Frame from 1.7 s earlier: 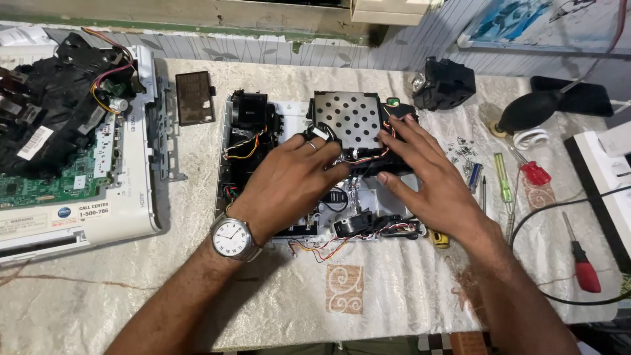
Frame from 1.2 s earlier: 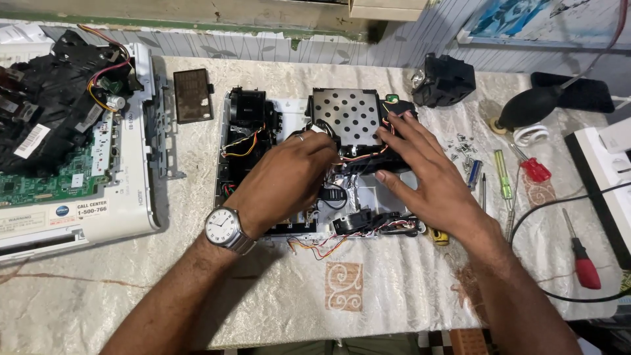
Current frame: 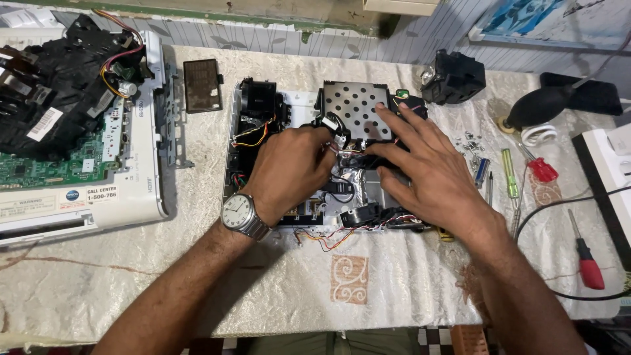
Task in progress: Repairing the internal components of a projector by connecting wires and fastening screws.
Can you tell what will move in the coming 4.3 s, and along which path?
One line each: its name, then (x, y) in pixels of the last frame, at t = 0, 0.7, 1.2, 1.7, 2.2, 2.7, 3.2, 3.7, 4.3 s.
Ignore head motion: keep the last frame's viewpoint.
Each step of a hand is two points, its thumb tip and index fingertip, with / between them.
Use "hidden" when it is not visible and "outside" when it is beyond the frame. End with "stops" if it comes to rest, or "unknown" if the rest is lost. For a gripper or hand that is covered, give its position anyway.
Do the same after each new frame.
red and white wire with connector: (344, 237) hidden hidden hidden hidden hidden hidden (381, 220) (388, 215)
left hand: (330, 149)/(329, 153) (313, 177)/(315, 178) (329, 228)/(337, 230) (351, 242)/(342, 228) (363, 238)/(357, 226) (365, 218)/(359, 225) (372, 241)/(359, 231) (370, 231)/(356, 236) (373, 226)/(360, 227)
right hand: (381, 172)/(370, 152) (379, 171)/(369, 149) (393, 163)/(386, 145) (390, 179)/(383, 164) (388, 180)/(381, 166) (386, 184)/(379, 169) (385, 188)/(379, 171) (385, 201)/(376, 184) (397, 215)/(394, 218)

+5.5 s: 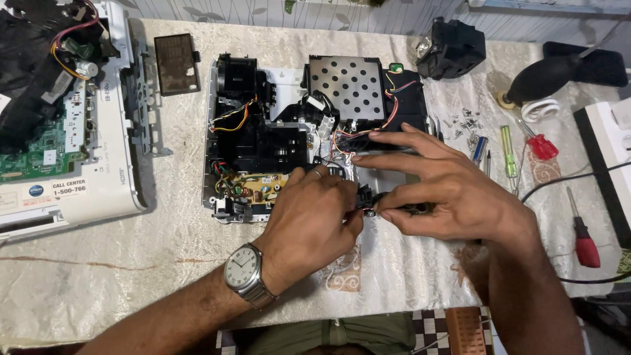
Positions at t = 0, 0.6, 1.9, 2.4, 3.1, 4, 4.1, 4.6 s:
red and white wire with connector: (369, 209) hidden hidden hidden (376, 182) (372, 167) (377, 163) (370, 170)
left hand: (358, 215)/(347, 216) (359, 194)/(355, 202) (351, 210)/(349, 208) (368, 191)/(360, 202) (376, 186)/(361, 169) (359, 207)/(348, 188) (359, 208)/(350, 193) (371, 203)/(370, 190)
right hand: (386, 222)/(380, 212) (385, 219)/(380, 212) (377, 218)/(375, 206) (380, 215)/(377, 206) (375, 202)/(372, 192) (371, 192)/(373, 184) (374, 189)/(376, 183) (405, 184)/(397, 177)

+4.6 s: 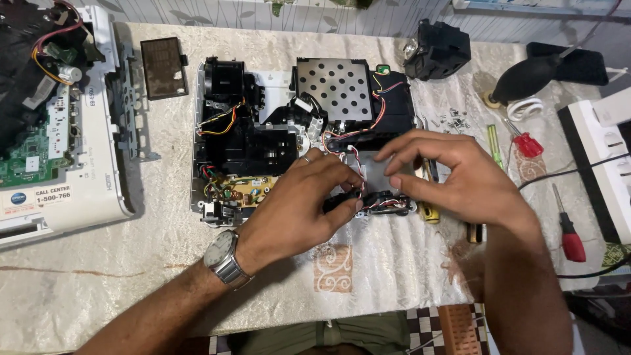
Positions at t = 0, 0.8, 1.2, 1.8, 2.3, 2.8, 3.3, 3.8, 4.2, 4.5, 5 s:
orange, red and yellow fan wire: hidden hidden hidden hidden hidden (354, 185) (347, 180) (348, 178) (357, 181) (352, 174) (349, 169)
left hand: (361, 203)/(360, 190) (362, 202)/(357, 192) (346, 189)/(357, 182) (322, 226)/(320, 226) (368, 203)/(360, 200) (317, 179)/(325, 136) (354, 206)/(350, 188) (351, 207)/(342, 200) stops
right hand: (394, 183)/(387, 176) (381, 207)/(382, 200) (381, 207)/(382, 199) (382, 193)/(382, 188) (359, 215)/(354, 206) (366, 200)/(367, 197) (356, 196)/(357, 188) (360, 194)/(363, 188) (368, 197)/(368, 191) (363, 187)/(368, 182) (367, 186)/(367, 175)

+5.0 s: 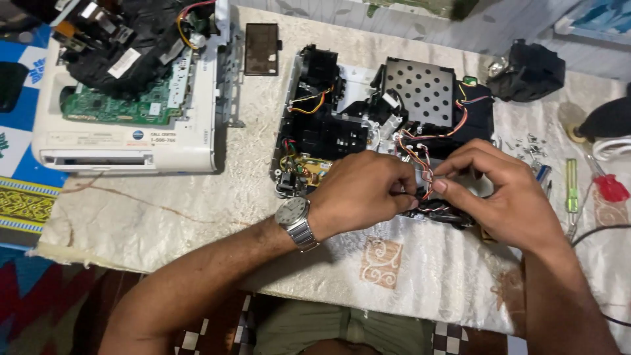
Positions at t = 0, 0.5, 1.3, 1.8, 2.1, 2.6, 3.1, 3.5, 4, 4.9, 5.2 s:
black optical engine with lens: (128, 35) (128, 35) (134, 22) (127, 28) (129, 29) (122, 24) (126, 11) (183, 22) (303, 89) (294, 91) (324, 134)
left hand: (413, 205)/(409, 199) (407, 191)/(390, 189) (160, 63)/(15, 0) (158, 71)/outside (159, 70)/outside (148, 59)/outside (159, 43)/outside (200, 65)/outside (298, 142)/(243, 27) (281, 142)/(224, 40) (305, 178)/(277, 72)
right hand: (436, 189)/(437, 178) (453, 165)/(471, 190) (438, 159)/(454, 182) (442, 161)/(454, 175) (443, 158)/(455, 175) (443, 159)/(454, 173) (445, 157)/(459, 178) (459, 150)/(470, 164) (441, 172)/(449, 144) (398, 177)/(426, 167) (432, 162)/(425, 133)

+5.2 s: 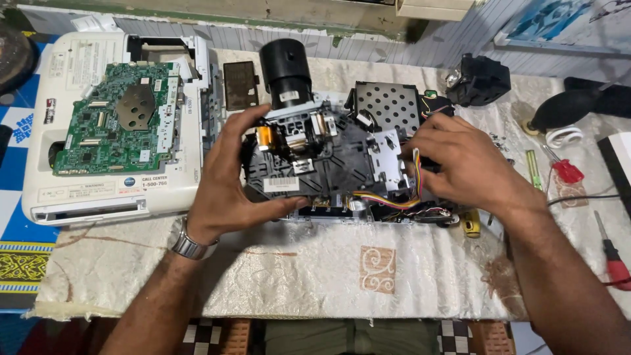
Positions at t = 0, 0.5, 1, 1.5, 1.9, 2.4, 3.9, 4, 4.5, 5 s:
black optical engine with lens: (311, 158) (257, 87) (330, 150) (338, 169) (340, 168) (348, 163) (335, 160) stops
yellow and orange wire bundle: (292, 132) (292, 132) (292, 132) (292, 132) (292, 132) (292, 132) (285, 119) (286, 118) (289, 118) (289, 114)
left hand: (300, 201)/(264, 110) (264, 146)/(183, 66) (322, 190)/(281, 103) (323, 204)/(304, 120) (328, 207)/(309, 119) (273, 148)/(283, 101) (293, 186)/(297, 121) (298, 194)/(299, 121) (298, 196)/(295, 123) (296, 192)/(298, 117)
right hand: (412, 170)/(402, 145) (412, 162)/(399, 145) (405, 201)/(413, 123) (391, 218)/(387, 144) (388, 219)/(390, 149) (413, 194)/(403, 149) (385, 223)/(387, 152) (385, 222)/(387, 152) (385, 218)/(385, 149) (392, 213)/(386, 153)

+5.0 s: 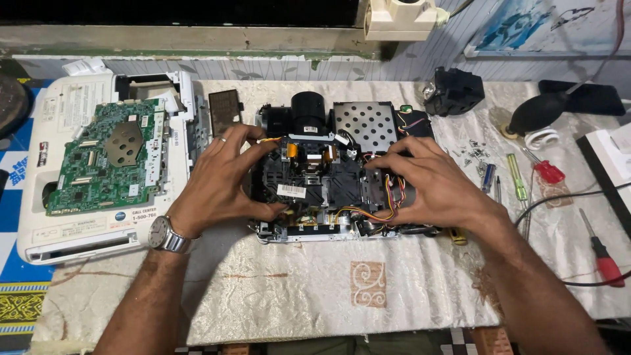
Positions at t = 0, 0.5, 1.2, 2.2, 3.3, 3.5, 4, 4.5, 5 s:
yellow and orange wire bundle: (270, 139) (269, 141) (273, 142) (275, 146) (276, 152) (273, 152) (273, 150) (275, 147) (280, 145)
left hand: (282, 213)/(279, 141) (287, 212)/(279, 142) (288, 216)/(280, 147) (294, 216)/(283, 150) (293, 206)/(286, 153) (292, 205)/(285, 156) (293, 207)/(287, 155) (295, 210)/(285, 151) (297, 213)/(283, 149)
right hand: (377, 227)/(368, 169) (387, 217)/(377, 161) (386, 222)/(375, 165) (380, 218)/(371, 169) (370, 219)/(359, 170) (371, 222)/(360, 169) (370, 222)/(359, 172) (373, 220)/(363, 173) (368, 222)/(361, 169)

